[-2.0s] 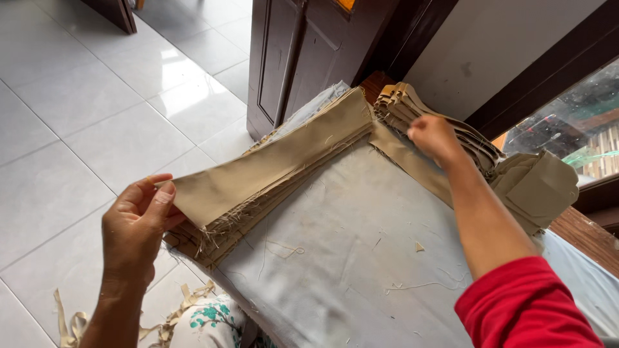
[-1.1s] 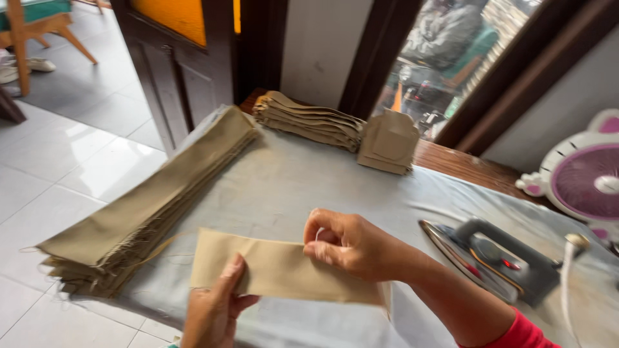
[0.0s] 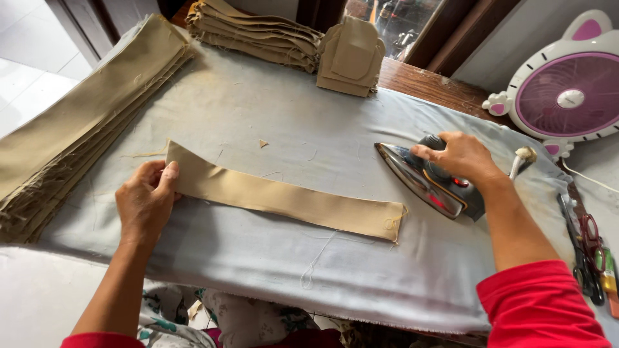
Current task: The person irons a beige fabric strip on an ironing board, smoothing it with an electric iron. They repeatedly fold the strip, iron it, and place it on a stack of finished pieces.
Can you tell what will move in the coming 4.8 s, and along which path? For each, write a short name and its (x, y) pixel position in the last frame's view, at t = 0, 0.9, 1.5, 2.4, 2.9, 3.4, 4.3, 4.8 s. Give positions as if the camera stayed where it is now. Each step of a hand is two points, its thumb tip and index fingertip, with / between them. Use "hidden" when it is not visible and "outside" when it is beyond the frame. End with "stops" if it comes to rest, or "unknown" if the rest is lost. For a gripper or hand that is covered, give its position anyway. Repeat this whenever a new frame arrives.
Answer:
long beige fabric strip: (285, 199) (224, 187) (348, 227) stops
electric iron: (435, 182) (286, 209) (259, 194) (187, 182) (185, 184) (184, 186) (183, 182) (186, 188)
left hand: (174, 164)/(169, 163) (170, 164)/(165, 170) (143, 156)/(141, 153) (63, 175)/(50, 165) stops
right hand: (413, 153)/(433, 151) (252, 186)/(282, 169) (223, 172)/(254, 156) (140, 156)/(185, 140) (135, 157)/(180, 142) (133, 156)/(180, 142) (137, 154)/(180, 142) (137, 159)/(181, 144)

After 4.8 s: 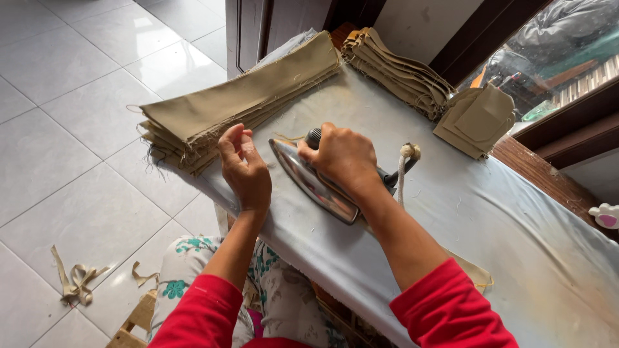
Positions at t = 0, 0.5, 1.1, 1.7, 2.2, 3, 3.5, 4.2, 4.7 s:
long beige fabric strip: (473, 275) (473, 275) (410, 247) (394, 240) (363, 208) (394, 217) (411, 225) (424, 224) (422, 223)
electric iron: (327, 180) (347, 187) (370, 199) (348, 194) (413, 224) (464, 261) (490, 283) (479, 299) (459, 289)
left hand: (244, 136)/(241, 125) (252, 136)/(253, 124) (288, 146)/(294, 139) (261, 138)/(267, 126) (310, 167)/(312, 154) (308, 167)/(309, 153) (306, 165)/(303, 154) (305, 163)/(303, 146) (301, 162)/(301, 147)
right hand: (299, 141)/(328, 141) (320, 154)/(349, 152) (345, 168)/(373, 166) (319, 162)/(347, 156) (397, 203)/(413, 189) (448, 242)/(467, 231) (482, 251)/(514, 263) (470, 274)/(506, 283) (443, 270)/(477, 274)

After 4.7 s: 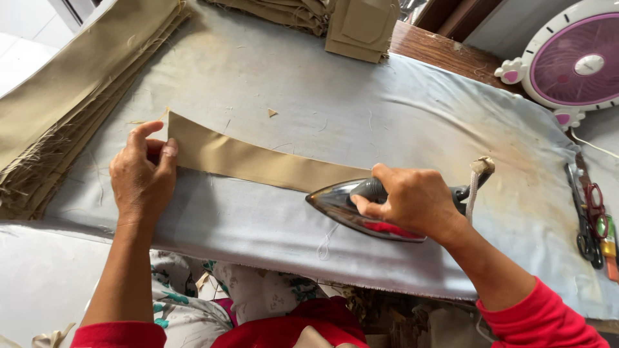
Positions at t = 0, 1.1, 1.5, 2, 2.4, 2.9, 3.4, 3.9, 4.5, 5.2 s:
long beige fabric strip: (285, 171) (198, 164) (298, 199) (298, 199) (298, 199) (298, 199) (298, 199) (298, 199) (293, 198) (273, 167)
electric iron: (377, 208) (295, 170) (255, 160) (238, 153) (210, 152) (205, 150) (204, 157) (199, 159) (244, 163) (365, 184)
left hand: (170, 146)/(162, 128) (159, 142)/(150, 127) (121, 141)/(115, 127) (102, 140)/(96, 127) (93, 142)/(85, 128) (85, 142)/(79, 128) (84, 146)/(74, 131) (79, 149)/(71, 133) (145, 124)/(143, 114) (184, 116)/(176, 115)
right hand: (359, 196)/(389, 187) (258, 148)/(291, 133) (211, 140)/(249, 122) (194, 132)/(234, 115) (157, 125)/(200, 108) (153, 126)/(194, 109) (151, 128)/(191, 114) (147, 130)/(186, 114) (196, 143)/(233, 123) (335, 169)/(360, 152)

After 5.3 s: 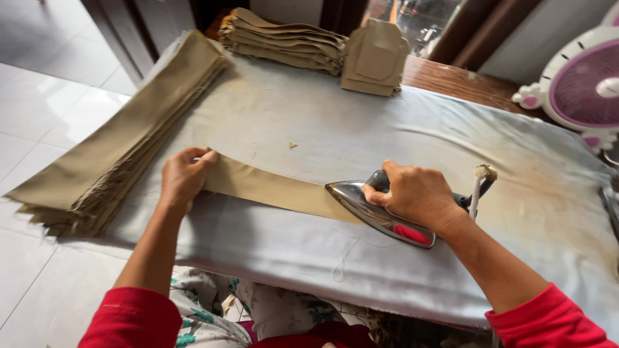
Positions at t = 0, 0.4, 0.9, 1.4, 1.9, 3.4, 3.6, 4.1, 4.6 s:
long beige fabric strip: (302, 197) (311, 198) (315, 197) (314, 198) (312, 197) (264, 177) (215, 148) (129, 129) (124, 134)
electric iron: (392, 211) (425, 222) (437, 214) (433, 214) (430, 207) (442, 147) stops
left hand: (215, 153)/(208, 152) (207, 152)/(204, 148) (208, 145)/(209, 146) (208, 148)/(210, 147) (205, 150)/(210, 149) (93, 192)/(97, 187) (40, 200)/(47, 198) (12, 198)/(19, 196) (157, 178)/(150, 168)
right hand: (366, 194)/(391, 180) (398, 202)/(424, 190) (403, 191)/(432, 191) (403, 190)/(433, 190) (406, 183)/(434, 182) (380, 149)/(382, 149) (321, 88)/(323, 91) (198, 20)/(201, 11) (285, 129)/(284, 125)

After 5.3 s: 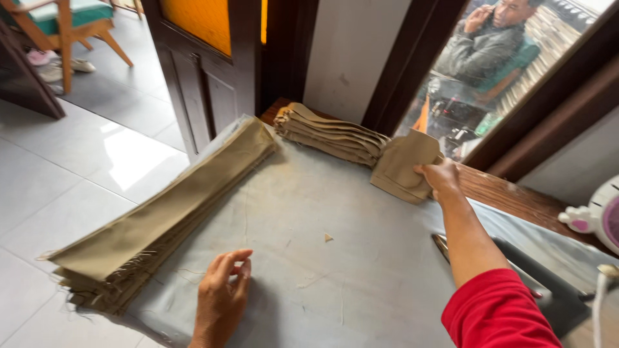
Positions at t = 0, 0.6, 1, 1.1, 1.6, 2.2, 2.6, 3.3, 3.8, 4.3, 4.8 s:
electric iron: (527, 288) (527, 288) (527, 288) (527, 288) (527, 288) (527, 288) (527, 288) (527, 288) (496, 289) (421, 333) (344, 290)
stack of beige fabric pockets: (406, 166) (369, 215) (422, 180) (420, 174) stops
short beige fabric cuff: hidden hidden hidden hidden hidden (335, 125) (319, 176) (338, 282) (349, 294) (332, 287) (283, 287)
left hand: (247, 266)/(252, 255) (244, 268)/(250, 259) (243, 270)/(250, 260) (242, 270)/(249, 261) (243, 269)/(250, 259) (245, 268)/(252, 260) (236, 259)/(241, 247) (260, 265)/(256, 253) (278, 283)/(285, 261) (283, 276)/(285, 260) (246, 256)/(249, 246)
right hand: (414, 167)/(427, 161) (368, 193)/(354, 179) (428, 165)/(415, 155) (431, 157)/(417, 148) (373, 149)/(369, 125) (371, 131)/(367, 130) (363, 178)/(352, 172) (442, 278)/(438, 264) (471, 246)/(494, 247) (394, 301)/(411, 280) (315, 248)/(339, 235)

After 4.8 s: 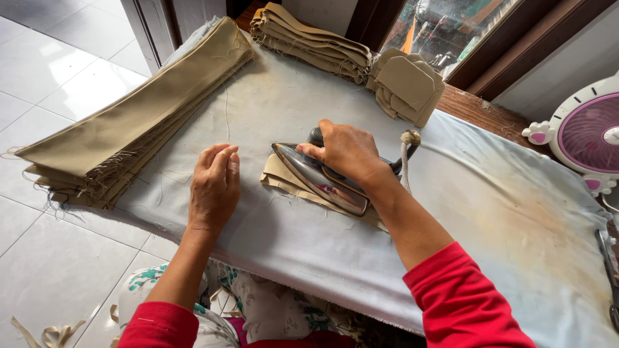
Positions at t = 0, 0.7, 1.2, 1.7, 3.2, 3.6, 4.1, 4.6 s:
electric iron: (331, 178) (325, 182) (320, 180) (388, 196) (328, 195) (409, 211) (443, 196) (500, 169)
short beige fabric cuff: (305, 190) (305, 190) (305, 190) (305, 190) (305, 190) (324, 186) (334, 191) (336, 192)
left hand: (233, 157)/(235, 148) (212, 152)/(219, 148) (208, 151)/(216, 149) (210, 152)/(218, 149) (217, 154)/(222, 146) (269, 182)/(270, 163) stops
right hand: (301, 149)/(325, 139) (287, 145)/(315, 148) (282, 149)/(306, 146) (364, 162)/(381, 162) (291, 170)/(311, 164) (373, 182)/(391, 178) (415, 163)/(434, 162) (435, 177)/(455, 169)

